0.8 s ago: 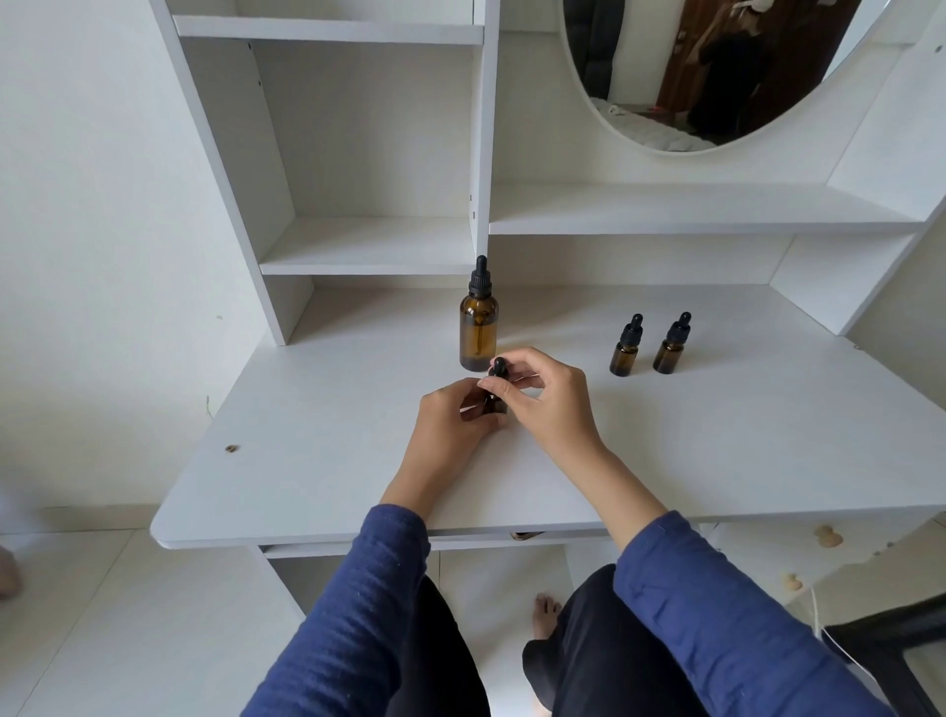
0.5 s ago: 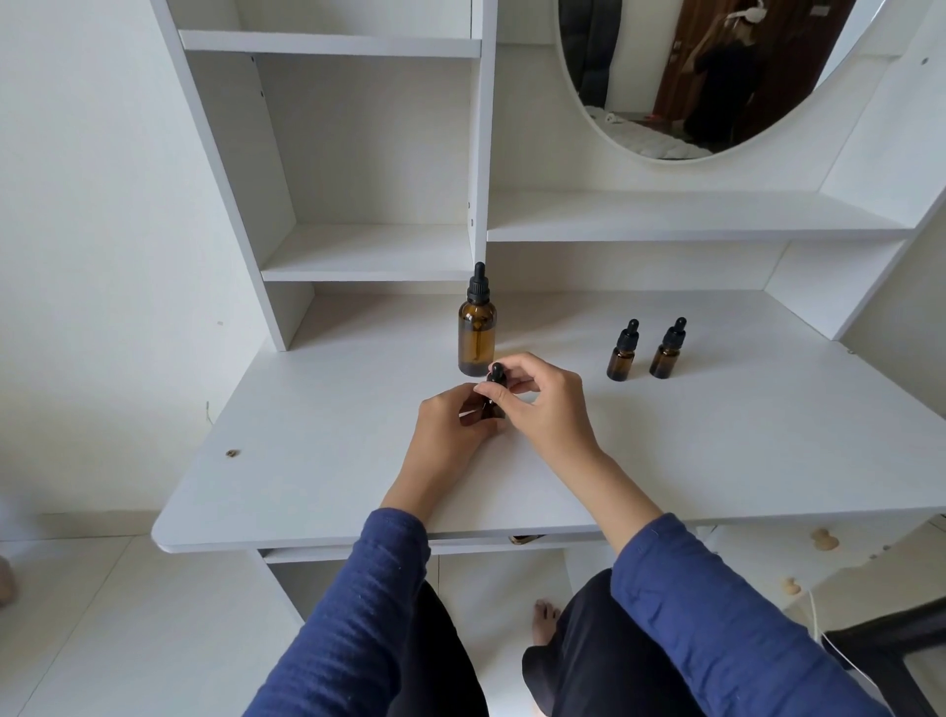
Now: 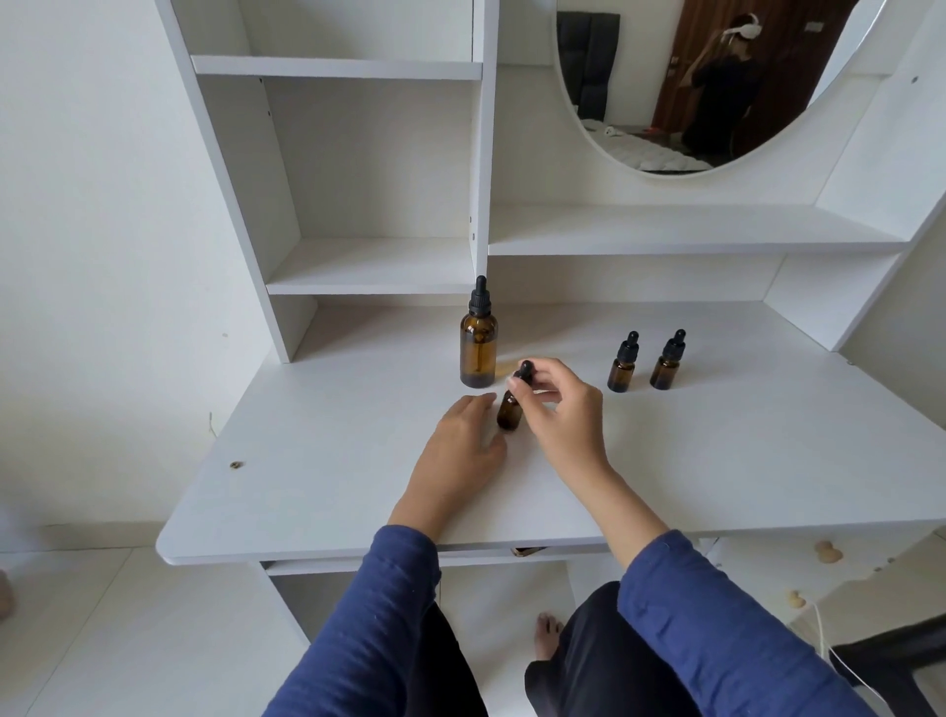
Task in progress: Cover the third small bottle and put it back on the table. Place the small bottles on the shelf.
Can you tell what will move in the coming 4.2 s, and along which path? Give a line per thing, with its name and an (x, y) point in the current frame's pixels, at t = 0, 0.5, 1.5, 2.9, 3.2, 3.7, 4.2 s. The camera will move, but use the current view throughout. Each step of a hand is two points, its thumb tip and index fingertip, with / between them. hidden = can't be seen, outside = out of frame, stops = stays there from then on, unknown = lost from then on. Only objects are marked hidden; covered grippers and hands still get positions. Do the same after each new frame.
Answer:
small amber dropper bottle: (514, 399) (548, 222) (499, 202) stops
small amber dropper bottle: (624, 364) (624, 364) (624, 364) (547, 206) (529, 201) stops
left hand: (497, 432)/(501, 395) (460, 395)/(445, 365) stops
right hand: (512, 380)/(518, 370) (554, 204)/(562, 193) (559, 221)/(560, 190) (532, 222)/(546, 207) (519, 219)/(532, 194) (571, 222)/(585, 195) (648, 362)/(685, 348)

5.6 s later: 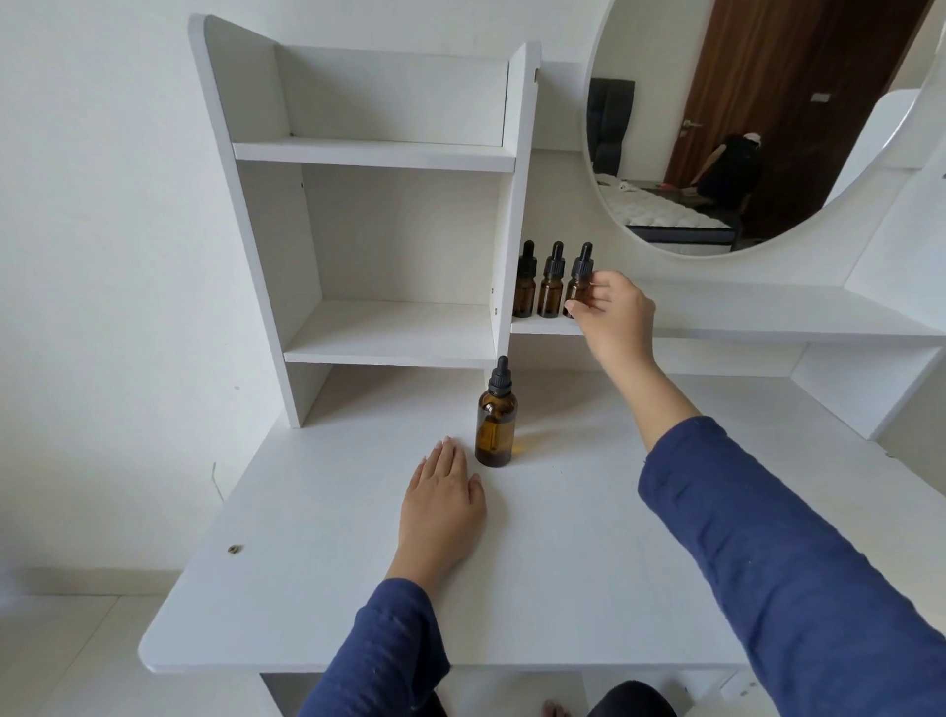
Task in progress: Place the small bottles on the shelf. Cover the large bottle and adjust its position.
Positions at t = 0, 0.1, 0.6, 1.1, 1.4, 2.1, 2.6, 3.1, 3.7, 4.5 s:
left hand: (473, 469)/(457, 430) (474, 467)/(456, 430) (512, 448)/(493, 414) (508, 447)/(506, 425) (510, 446)/(507, 423) (508, 446)/(506, 426) (509, 447)/(506, 425) (508, 448)/(506, 425) (468, 467)/(447, 432) (467, 468)/(448, 435)
right hand: (570, 302)/(585, 279) (576, 303)/(594, 275) (509, 383)/(504, 350) (492, 387)/(502, 360) (526, 397)/(520, 388) (491, 382)/(504, 364) (490, 379)/(494, 366) (485, 388)/(497, 376) (488, 450)/(517, 418) (492, 443)/(511, 418)

